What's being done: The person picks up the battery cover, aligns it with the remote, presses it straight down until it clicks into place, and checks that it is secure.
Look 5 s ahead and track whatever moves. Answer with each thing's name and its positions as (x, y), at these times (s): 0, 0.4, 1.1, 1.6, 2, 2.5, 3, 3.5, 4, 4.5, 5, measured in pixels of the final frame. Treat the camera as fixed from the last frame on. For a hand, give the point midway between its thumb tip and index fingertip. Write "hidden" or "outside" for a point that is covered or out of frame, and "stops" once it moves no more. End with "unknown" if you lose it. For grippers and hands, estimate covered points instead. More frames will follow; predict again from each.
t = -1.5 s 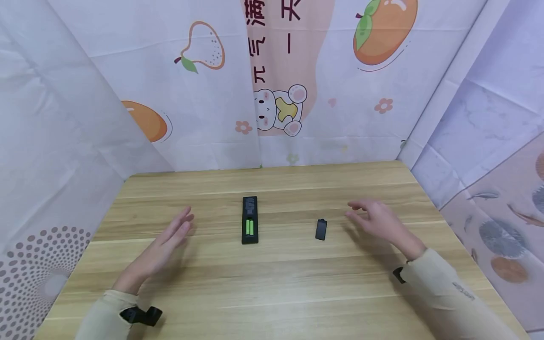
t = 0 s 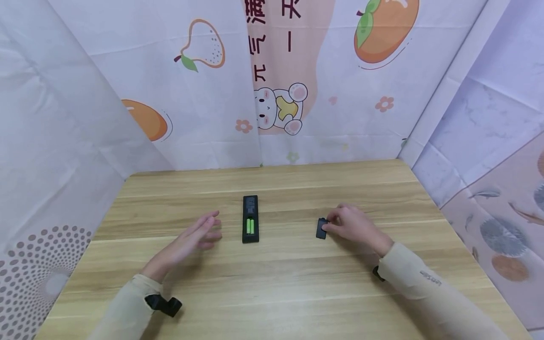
left hand: (210, 216) (213, 216) (222, 215) (235, 213) (237, 211) (243, 208) (248, 208) (251, 208) stops

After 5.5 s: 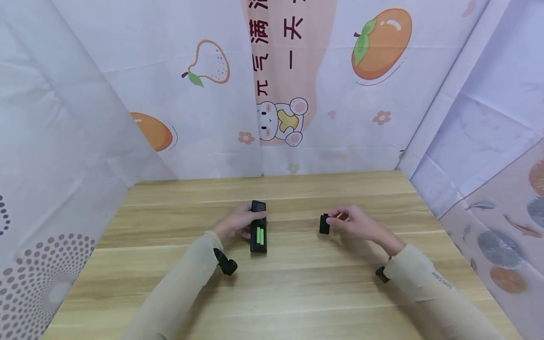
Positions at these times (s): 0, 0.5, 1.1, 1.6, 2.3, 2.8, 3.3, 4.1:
black remote control: (258, 227) (263, 226) (266, 224) (272, 224) (278, 225) (280, 224) stops
small black battery cover: (325, 224) (325, 223) (320, 222) (316, 221) (306, 219) (303, 219) (297, 223) (291, 228)
left hand: (262, 215) (266, 214) (268, 211) (274, 211) (280, 211) (282, 209) stops
right hand: (327, 224) (327, 222) (324, 220) (319, 218) (310, 218) (305, 217) (300, 220) (294, 225)

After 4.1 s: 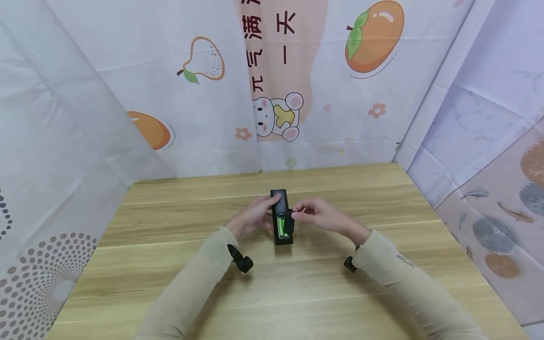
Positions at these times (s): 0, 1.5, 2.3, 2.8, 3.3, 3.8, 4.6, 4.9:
right hand: (291, 218) (286, 221) (287, 221) (286, 208) (283, 214) stops

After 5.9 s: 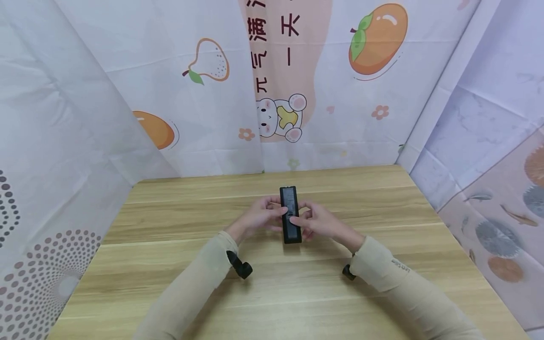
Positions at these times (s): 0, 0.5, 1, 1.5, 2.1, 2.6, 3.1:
black remote control: (291, 214) (288, 213) (290, 217) (289, 221) (289, 223) stops
left hand: (284, 207) (281, 206) (280, 210) (279, 213) (282, 216) (282, 220) (283, 223)

